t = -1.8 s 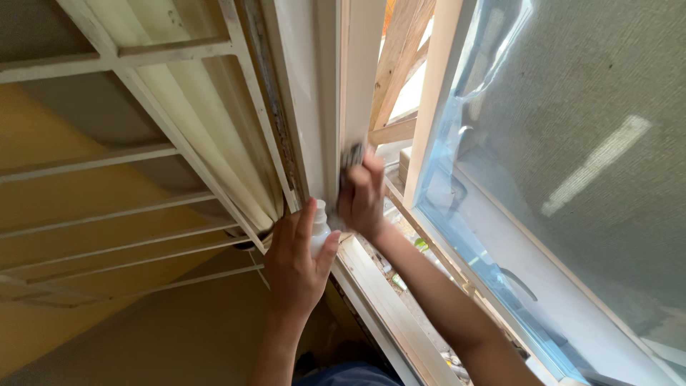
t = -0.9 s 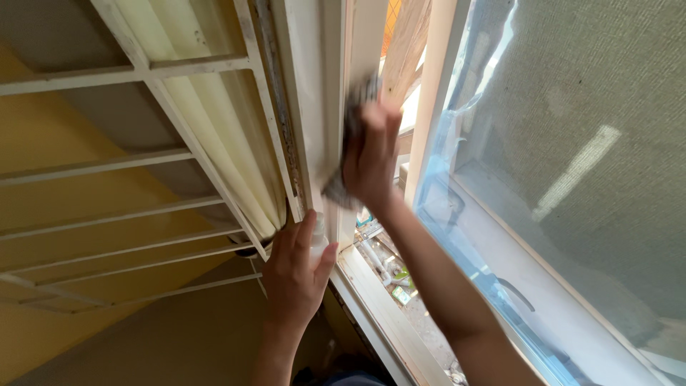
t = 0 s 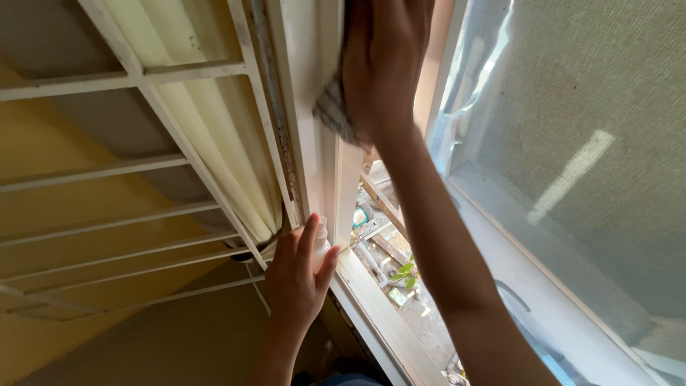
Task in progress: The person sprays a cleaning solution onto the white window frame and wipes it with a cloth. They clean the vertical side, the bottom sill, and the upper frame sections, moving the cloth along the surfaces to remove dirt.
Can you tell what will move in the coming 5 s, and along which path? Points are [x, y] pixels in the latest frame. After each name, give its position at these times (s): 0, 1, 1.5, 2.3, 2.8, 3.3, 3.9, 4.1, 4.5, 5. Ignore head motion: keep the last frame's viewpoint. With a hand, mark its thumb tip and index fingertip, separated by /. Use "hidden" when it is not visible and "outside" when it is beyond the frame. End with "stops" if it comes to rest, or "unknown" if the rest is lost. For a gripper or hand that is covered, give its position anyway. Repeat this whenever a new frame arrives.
small white spray bottle: [320, 244] [323, 245] [322, 249] [323, 248] [317, 252] [320, 245] [309, 248] [308, 246] [307, 249] [319, 251]
checkered cloth: hidden [354, 40] [346, 240] [354, 169] [352, 243] [351, 225] [352, 227] [355, 159] [345, 204] [352, 129]
left hand: [337, 248]/[312, 214] [338, 247]/[315, 214] [338, 251]/[315, 220] [337, 251]/[315, 219] [333, 251]/[310, 221] [335, 247]/[313, 218] [324, 248]/[302, 220] [323, 248]/[300, 219] [323, 251]/[299, 221] [335, 252]/[314, 221]

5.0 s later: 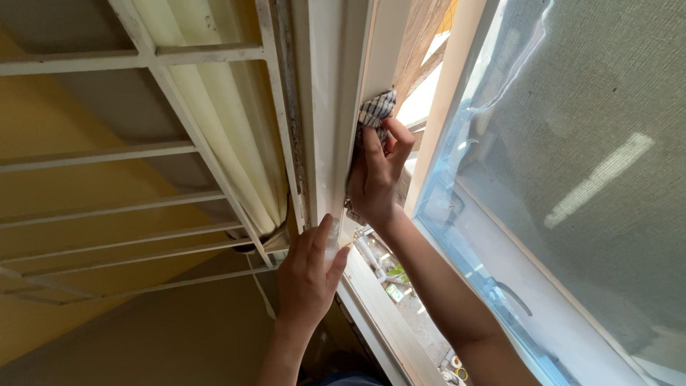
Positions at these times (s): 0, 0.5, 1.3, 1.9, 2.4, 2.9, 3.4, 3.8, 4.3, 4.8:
checkered cloth: [374, 118] [352, 222] [351, 223] [352, 192] [357, 188] [352, 209] [365, 169] [361, 153] [372, 141] [362, 130]
right hand: [367, 152]/[361, 128] [339, 244]/[343, 227] [337, 250]/[340, 230] [336, 221]/[342, 199] [349, 205]/[351, 186] [334, 235]/[344, 214] [364, 191]/[363, 164] [352, 184]/[355, 157] [369, 153]/[370, 129] [356, 155]/[364, 125]

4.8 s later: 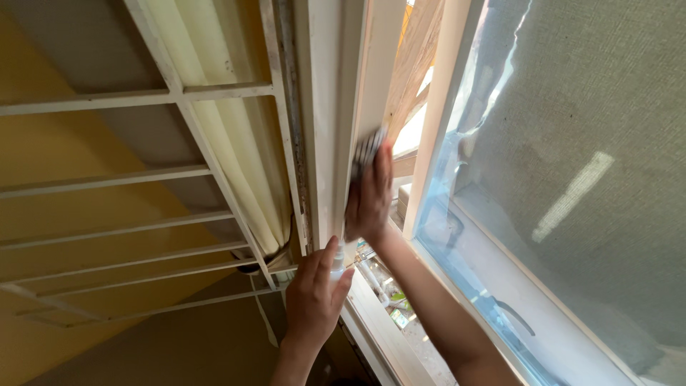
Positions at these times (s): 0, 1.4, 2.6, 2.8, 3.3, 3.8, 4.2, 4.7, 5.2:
checkered cloth: [364, 158] [360, 183] [351, 239] [356, 206] [353, 217] [360, 222] [363, 151] [356, 212] [357, 183]
right hand: [359, 181]/[366, 153] [356, 199]/[352, 179] [351, 259]/[347, 249] [355, 221]/[348, 207] [350, 231]/[348, 219] [358, 233]/[355, 221] [363, 174]/[359, 147] [356, 229]/[351, 211] [354, 202]/[353, 174]

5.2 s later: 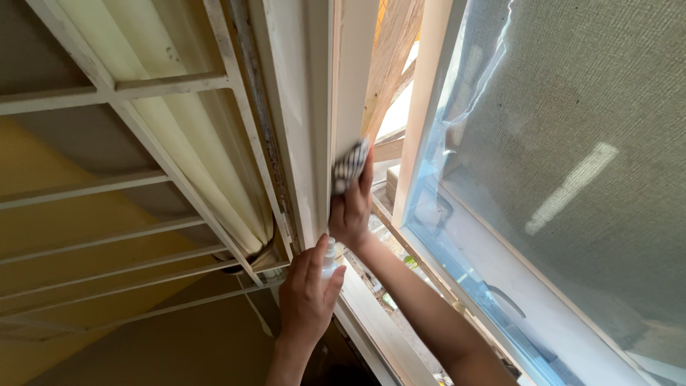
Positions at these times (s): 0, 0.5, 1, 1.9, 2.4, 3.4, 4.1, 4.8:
small white spray bottle: [328, 267] [320, 265] [304, 265] [213, 313] [182, 299] [134, 280] [77, 240] outside
checkered cloth: [347, 172] [347, 204] [346, 184] [283, 186] [255, 107] [205, 1] [277, 215] outside
left hand: [345, 268]/[324, 234] [336, 267]/[313, 233] [320, 264]/[296, 233] [237, 311]/[203, 269] [204, 305]/[178, 255] [151, 286]/[141, 237] [127, 123]/[67, 26] [11, 163]/outside
right hand: [344, 191]/[343, 161] [345, 221]/[341, 199] [341, 205]/[341, 175] [272, 204]/[274, 190] [245, 134]/[244, 101] [205, 31]/outside [252, 214]/[260, 192] outside

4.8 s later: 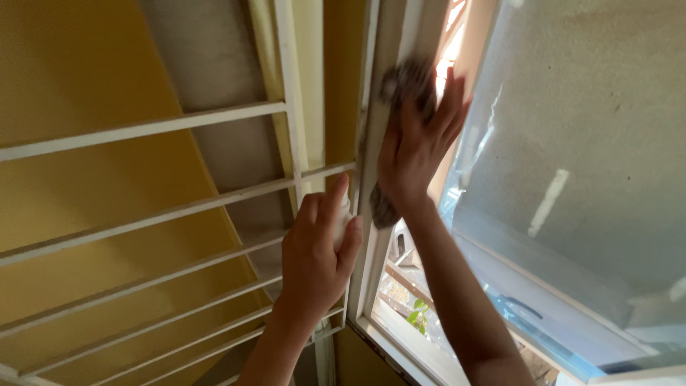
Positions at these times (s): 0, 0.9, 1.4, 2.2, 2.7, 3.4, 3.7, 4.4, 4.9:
small white spray bottle: [342, 219] [358, 217] [355, 215] [337, 229] [336, 226] [353, 252] [356, 272] [335, 298] [331, 303]
checkered cloth: [407, 96] [399, 82] [408, 57] outside outside [394, 127] [378, 248] [369, 293] [370, 256]
left hand: [358, 217]/[345, 174] [374, 217]/[362, 170] [371, 214]/[357, 168] [354, 225]/[338, 180] [352, 225]/[336, 182] [369, 251]/[355, 212] [370, 271]/[355, 235] [349, 296]/[332, 263] [345, 301]/[327, 268]
right hand: [403, 116]/[400, 95] [390, 103]/[397, 72] [399, 81]/[404, 47] outside unknown

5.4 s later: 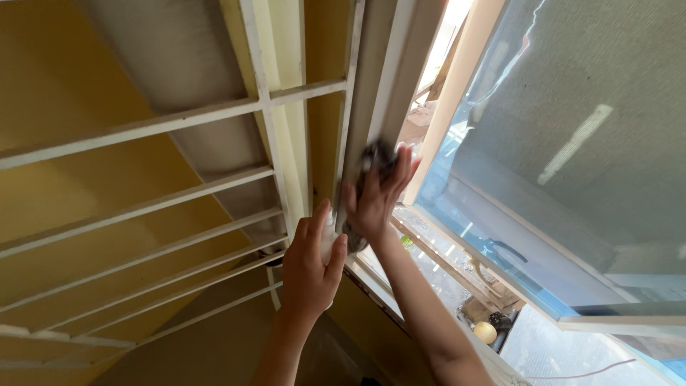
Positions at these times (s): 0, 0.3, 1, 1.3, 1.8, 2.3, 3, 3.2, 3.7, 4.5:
small white spray bottle: [328, 239] [338, 230] [344, 226] [346, 220] [339, 221] [339, 218] [335, 221] [336, 225] [335, 220] [318, 225]
checkered cloth: [374, 166] [384, 142] [392, 116] [370, 178] [394, 103] [363, 194] [367, 186] [361, 183] [409, 22] [399, 51]
left hand: [342, 236]/[325, 201] [354, 227]/[337, 192] [360, 223]/[343, 189] [362, 220]/[345, 185] [354, 219]/[337, 184] [353, 219]/[335, 184] [349, 222]/[333, 187] [351, 223]/[332, 187] [350, 219]/[332, 183] [331, 222]/[313, 190]
right hand: [347, 181]/[368, 161] [357, 163]/[374, 151] [360, 148]/[381, 126] [354, 185]/[365, 176] [362, 137]/[383, 114] [347, 203]/[359, 196] [341, 194]/[360, 184] [343, 191]/[357, 183] [378, 57]/[397, 26] outside

